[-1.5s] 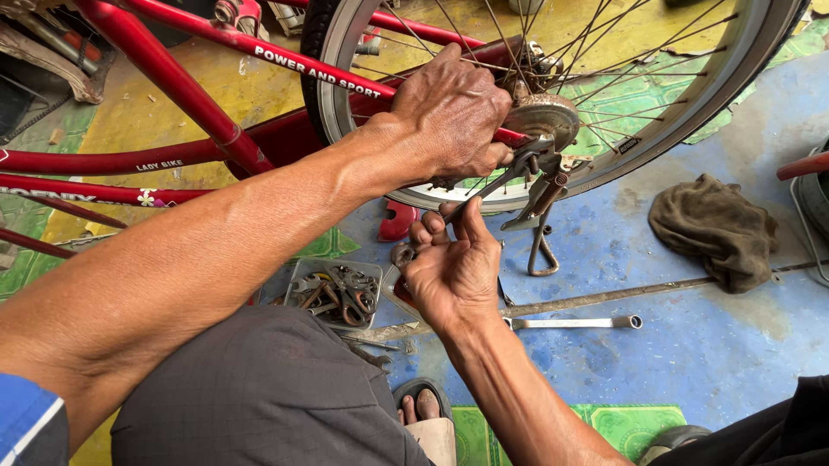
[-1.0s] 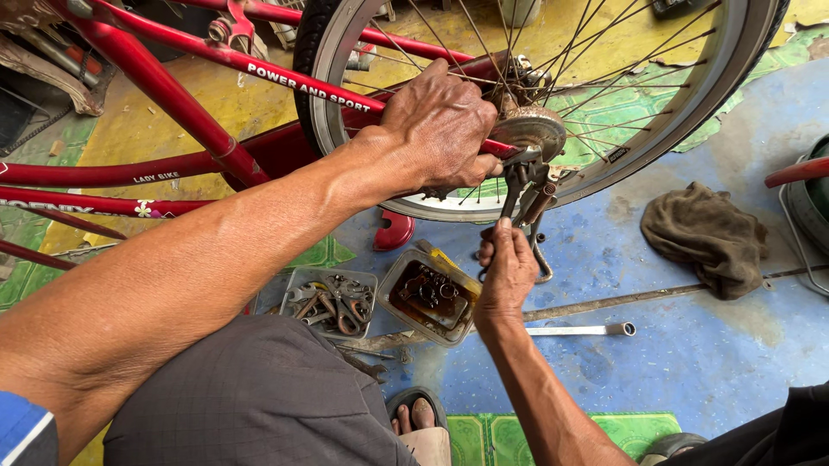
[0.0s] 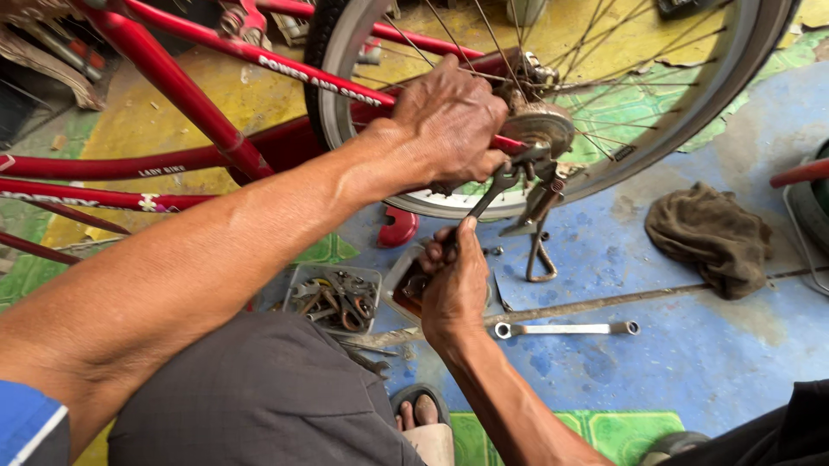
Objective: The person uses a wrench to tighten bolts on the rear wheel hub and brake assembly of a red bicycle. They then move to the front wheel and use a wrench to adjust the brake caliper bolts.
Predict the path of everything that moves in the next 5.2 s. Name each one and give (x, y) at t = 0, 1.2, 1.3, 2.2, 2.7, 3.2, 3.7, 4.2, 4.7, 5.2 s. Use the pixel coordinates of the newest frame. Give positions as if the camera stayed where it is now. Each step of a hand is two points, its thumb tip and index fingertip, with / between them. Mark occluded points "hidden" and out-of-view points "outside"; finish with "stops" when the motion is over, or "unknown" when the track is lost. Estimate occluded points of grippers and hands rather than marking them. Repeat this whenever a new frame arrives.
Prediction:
dark combination wrench: (474, 214) (513, 229) (510, 226) (485, 206) (487, 205) (463, 197) (475, 208) (498, 202) (496, 200) (467, 200)
left hand: (496, 168)/(472, 132) (475, 143)/(479, 118) (473, 159)/(455, 131) (508, 183)/(473, 131) (511, 179)/(481, 134) (513, 169)/(482, 138) (498, 174)/(474, 135) (510, 174)/(481, 133) (510, 174)/(483, 139) (509, 167)/(482, 140)
right hand: (477, 215)/(447, 235) (512, 226)/(485, 255) (508, 226)/(481, 257) (498, 200)/(464, 222) (502, 198)/(471, 220) (465, 178)/(448, 193) (505, 193)/(465, 213) (512, 193)/(481, 216) (510, 195)/(480, 216) (463, 185)/(450, 194)

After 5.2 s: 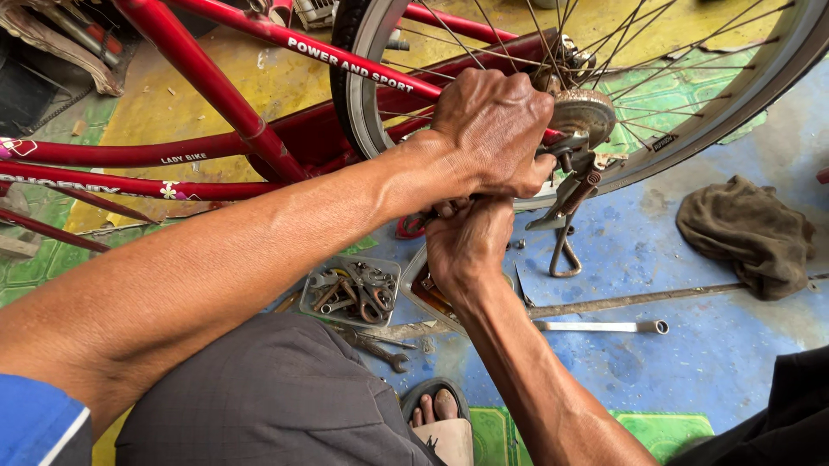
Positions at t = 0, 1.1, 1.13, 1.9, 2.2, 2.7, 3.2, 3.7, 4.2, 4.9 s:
dark combination wrench: (490, 192) (516, 194) (516, 194) (520, 194) (524, 193) (526, 199) (530, 195) (530, 194) (530, 192) (533, 188)
left hand: (537, 158)/(508, 130) (538, 168)/(511, 121) (540, 167)/(512, 121) (535, 165)/(512, 125) (540, 167)/(514, 124) (535, 162)/(510, 121) (544, 167)/(519, 116) (541, 163)/(519, 117) (544, 169)/(519, 122) (542, 167)/(515, 123)
right hand: (486, 176)/(473, 185) (542, 181)/(493, 202) (541, 182)/(490, 202) (543, 185)/(498, 201) (546, 185)/(514, 192) (559, 185)/(516, 207) (536, 188)/(523, 194) (530, 183)/(546, 171) (531, 186)/(540, 175) (546, 182)/(514, 176)

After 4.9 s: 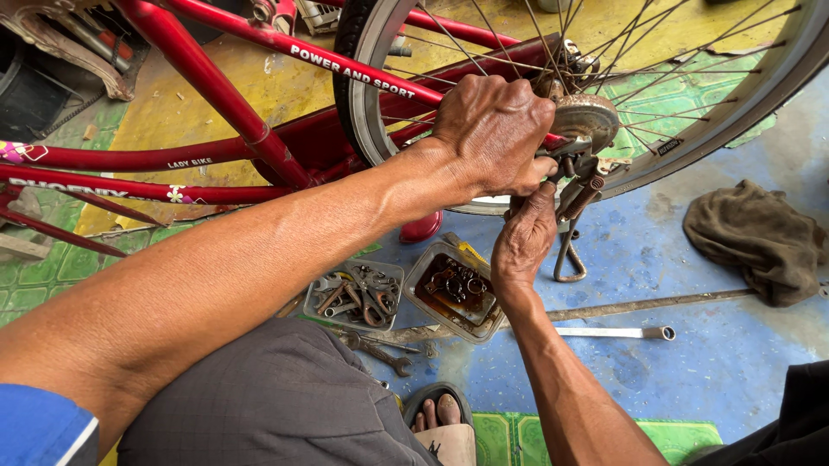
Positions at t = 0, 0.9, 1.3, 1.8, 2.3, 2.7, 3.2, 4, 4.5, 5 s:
dark combination wrench: (538, 192) (525, 206) (513, 221) (512, 218) (517, 187) (483, 195) (484, 185) (493, 180) (496, 175) (490, 150)
left hand: (546, 171)/(519, 126) (555, 170)/(518, 122) (556, 184)/(519, 119) (563, 144)/(567, 81) (584, 159)/(550, 138) (574, 125)/(547, 115) (579, 99)/(577, 63) (577, 113)/(570, 92) (593, 96)/(566, 73) (546, 83)/(536, 61)
right hand: (550, 186)/(519, 179) (559, 187)/(518, 207) (548, 203)/(506, 222) (545, 194)/(501, 217) (535, 172)/(502, 203) (535, 196)/(486, 192) (534, 259)/(530, 270) (523, 288)/(523, 295) (520, 301)/(530, 312) (442, 277)/(446, 271)

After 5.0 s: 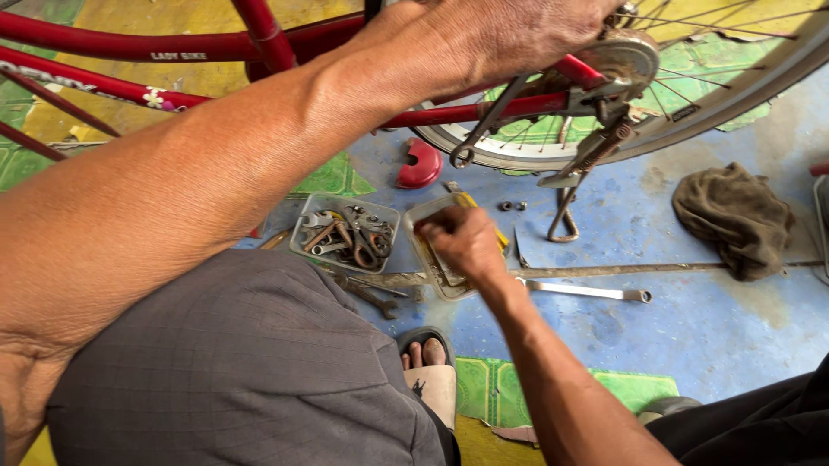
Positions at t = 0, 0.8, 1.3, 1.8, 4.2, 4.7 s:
left hand: (575, 32)/(569, 7) (556, 46)/(546, 25) unknown
right hand: (431, 231)/(436, 226) (374, 259)/(391, 218) (477, 198)/(490, 198) (503, 162)/(551, 155) (496, 176)/(522, 166) (498, 175)/(528, 174)

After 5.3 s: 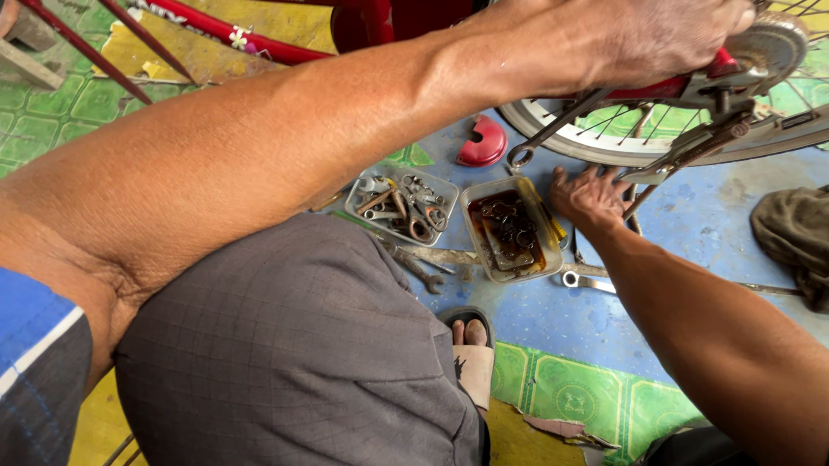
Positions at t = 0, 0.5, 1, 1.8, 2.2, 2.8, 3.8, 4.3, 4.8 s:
small metal axle nut: hidden hidden hidden (551, 183) (543, 177) (640, 180) (695, 120) (698, 112) (703, 107)
left hand: (682, 63)/(672, 33) (720, 58)/(707, 28) (745, 30)/outside (725, 28)/outside (720, 34)/(714, 4) (735, 24)/outside (710, 39)/(717, 11) (711, 43)/(717, 12) (711, 51)/(701, 26)
right hand: (549, 157)/(599, 149) (554, 183)/(582, 178) (563, 178)/(588, 177) (562, 177)/(554, 171) (550, 181)/(543, 170) (661, 162)/(671, 159) (702, 122)/(709, 117) (693, 109)/(698, 114) (709, 105)/(685, 118)

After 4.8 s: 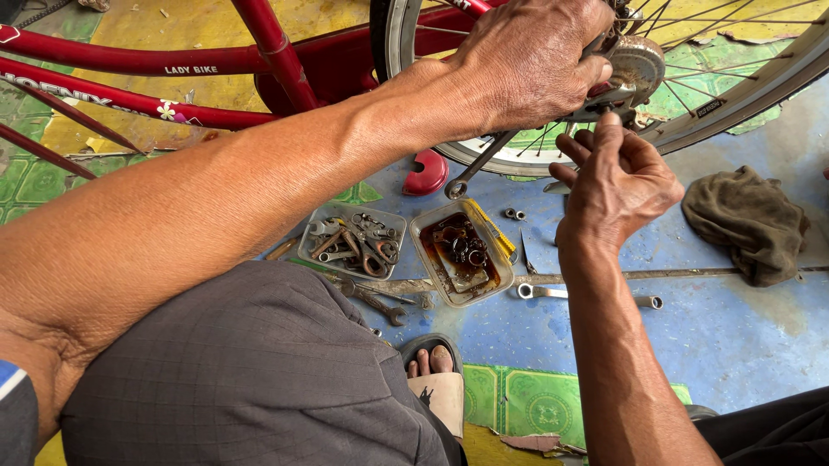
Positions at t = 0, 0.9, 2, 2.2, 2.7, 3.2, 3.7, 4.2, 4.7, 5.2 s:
dark combination wrench: (503, 140) (503, 137) (501, 138) (502, 140) (503, 143) (502, 150) (514, 148) (530, 173) (587, 195) outside
left hand: (601, 67)/(589, 46) (599, 58)/(599, 34) (599, 59)/(603, 33) (598, 65)/(596, 40) (598, 80)/(579, 53) (593, 92)/(588, 57) (611, 86)/(584, 69) (601, 129)/(563, 126) (674, 123)/(622, 140) outside
right hand: (611, 113)/(597, 126) (633, 113)/(597, 128) (653, 118)/(586, 134) (636, 107)/(592, 128) (602, 107)/(601, 128) (598, 116)/(603, 136) (626, 109)/(612, 124) (610, 125)/(590, 147) (654, 135)/(628, 166) outside

